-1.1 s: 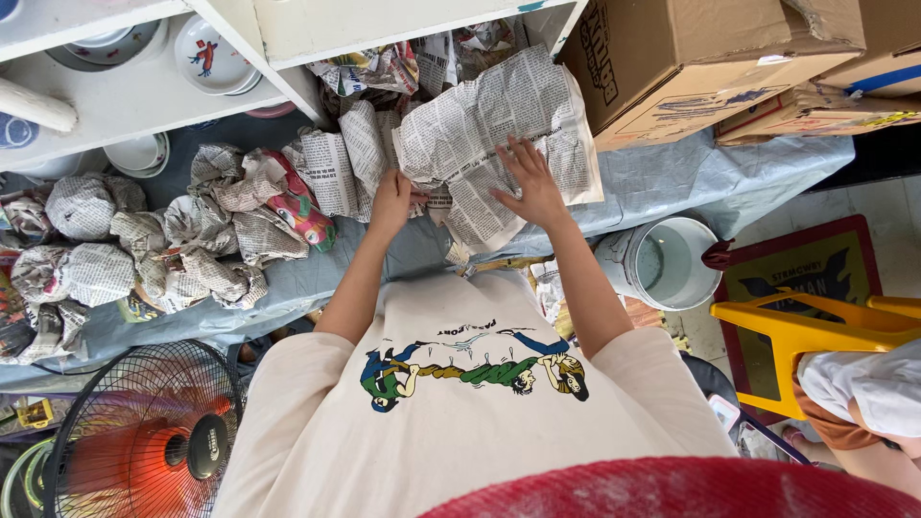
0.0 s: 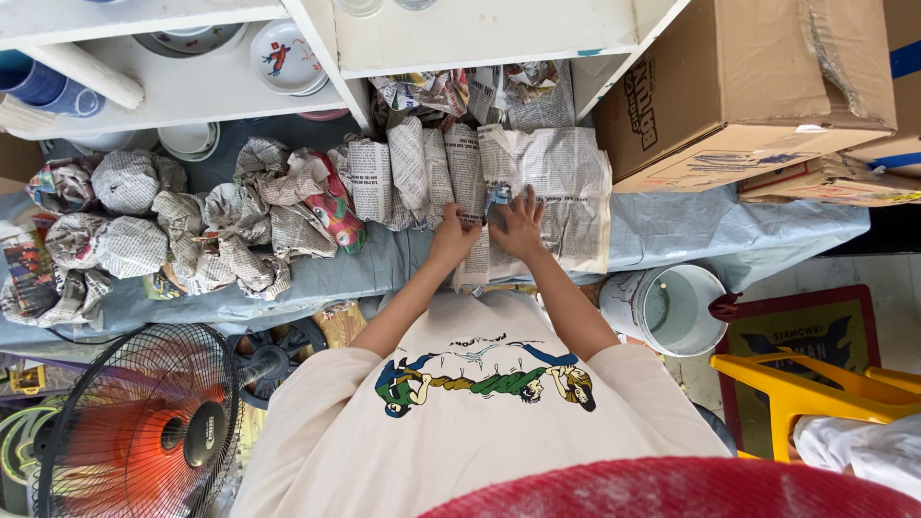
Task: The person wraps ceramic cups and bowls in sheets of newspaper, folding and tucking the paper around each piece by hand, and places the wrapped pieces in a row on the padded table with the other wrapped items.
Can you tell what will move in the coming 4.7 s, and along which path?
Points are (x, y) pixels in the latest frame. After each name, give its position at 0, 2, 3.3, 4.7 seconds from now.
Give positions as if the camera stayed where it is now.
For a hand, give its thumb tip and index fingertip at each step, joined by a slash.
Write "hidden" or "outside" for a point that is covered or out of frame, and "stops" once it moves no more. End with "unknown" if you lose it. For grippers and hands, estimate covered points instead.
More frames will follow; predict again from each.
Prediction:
newspaper sheet with green picture: (544, 194) (524, 197) (552, 194) (561, 199)
left hand: (479, 224)/(463, 213) (473, 208)/(468, 224) (534, 216)/(549, 205) (540, 178)/(519, 175)

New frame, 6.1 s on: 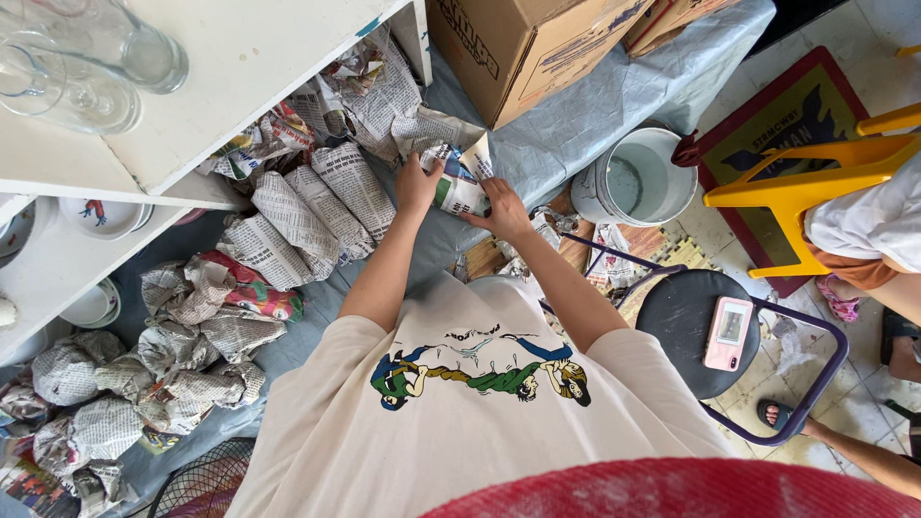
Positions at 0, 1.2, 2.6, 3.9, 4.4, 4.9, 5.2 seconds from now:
newspaper sheet with green picture: (453, 165) (445, 160) (458, 151) (142, 411) (130, 434) (270, 269) (286, 230)
left hand: (445, 155)/(421, 152) (445, 162)/(409, 154) (458, 136)/(445, 134) (283, 245)/(275, 256) (249, 274)/(258, 282) (297, 284)/(299, 274) (317, 270)/(315, 261)
right hand: (463, 217)/(475, 177) (457, 217)/(454, 161) (463, 182)/(470, 133) (346, 260)/(315, 276) (296, 294)/(285, 295) (353, 212)/(373, 189) (342, 188)/(373, 143)

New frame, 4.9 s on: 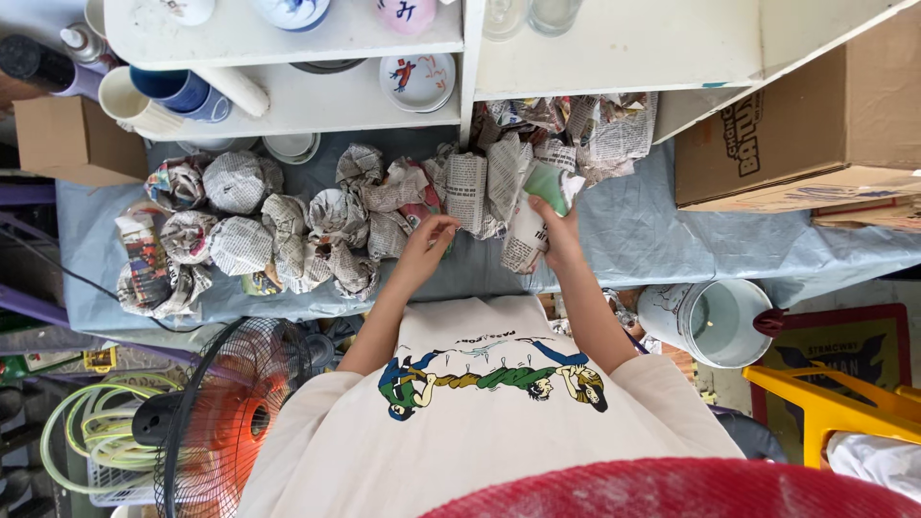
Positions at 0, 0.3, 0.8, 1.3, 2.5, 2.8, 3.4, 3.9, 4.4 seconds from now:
newspaper sheet with green picture: (540, 209) (544, 186) (548, 188) (568, 178) stops
newspaper sheet with red patch: hidden hidden (608, 137) (608, 137) (613, 129) (636, 156) (603, 159) (570, 179) (604, 197)
left hand: (452, 228)/(456, 221) (473, 227)/(475, 219) (495, 236)/(499, 224) (511, 225)/(514, 210) (595, 169)/(583, 150) (608, 149)/(597, 145) (587, 193)/(574, 198) (545, 195)/(531, 192) (560, 221)/(558, 175)
right hand: (531, 201)/(545, 192) (520, 177)/(565, 158) (517, 180)/(560, 160) (578, 175)/(582, 174) (641, 128)/(639, 123) (663, 176)/(663, 166) (591, 229)/(621, 197) (627, 207)/(625, 203) (668, 197)/(664, 197)

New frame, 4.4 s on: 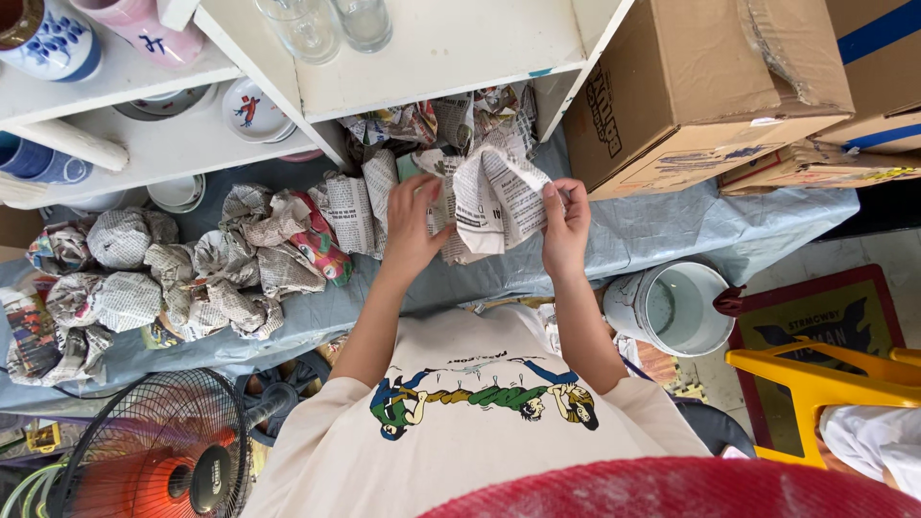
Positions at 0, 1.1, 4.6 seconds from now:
newspaper sheet with red patch: (492, 199) (459, 192) (477, 241)
clear glass tumbler: (364, 23) (364, 23) (479, 66)
left hand: (455, 230)/(437, 184) (445, 221)/(447, 208) (401, 200)/(408, 203)
right hand: (551, 189)/(549, 190) (496, 193)/(490, 189) (571, 47)/(581, 31)

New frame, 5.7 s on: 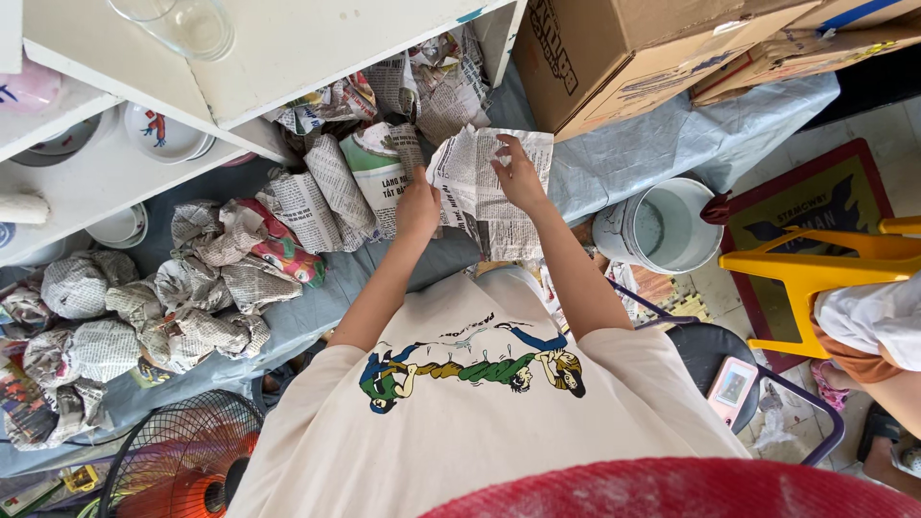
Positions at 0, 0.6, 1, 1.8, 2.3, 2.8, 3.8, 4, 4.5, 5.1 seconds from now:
left hand: (433, 187)/(420, 172) (479, 181)/(477, 178) (485, 187)/(479, 162) (477, 184)/(458, 182) (475, 187)/(454, 186) (477, 202)/(439, 192) (481, 183)/(466, 184) (481, 189)/(469, 195) (480, 178)/(465, 182) (491, 180)/(471, 174)
right hand: (491, 163)/(497, 139) (481, 174)/(484, 168) (484, 221)/(489, 201) (537, 218)/(539, 225) (497, 202)/(499, 191) (491, 183)/(496, 182) (494, 208)/(509, 185) (493, 207)/(511, 185) (492, 194)/(504, 176) (493, 191)/(502, 174)

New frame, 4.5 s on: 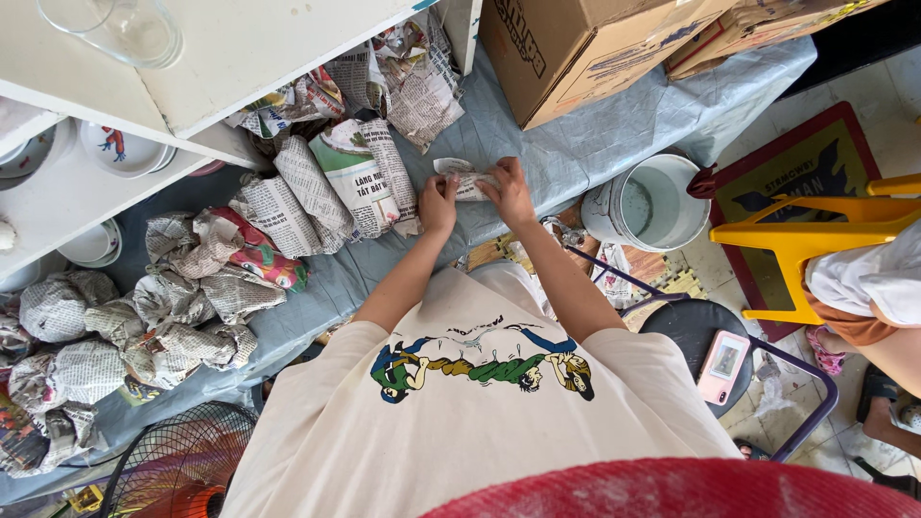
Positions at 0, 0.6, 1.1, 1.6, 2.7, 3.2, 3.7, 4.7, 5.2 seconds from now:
newspaper sheet with red patch: (466, 183) (471, 178) (467, 164) (316, 231) (253, 205) (243, 219) stops
crumpled newspaper sheet: (424, 101) (424, 101) (424, 101) (424, 101) (421, 79) (404, 94) (417, 88) (398, 77) (400, 86)
left hand: (460, 169)/(446, 174) (471, 170)/(451, 165) (471, 166)/(446, 162) (350, 218)/(348, 208) (283, 198)/(246, 198) (271, 233)/(230, 227) (325, 200)/(303, 180) (373, 110)/(352, 82) (325, 125)/(272, 92)
right hand: (474, 185)/(484, 165) (474, 181)/(482, 163) (466, 176)/(471, 151) (363, 253)/(331, 215) (400, 107)/(415, 79) (400, 14)/(404, 16) (418, 124)/(425, 88) outside (369, 23)/outside

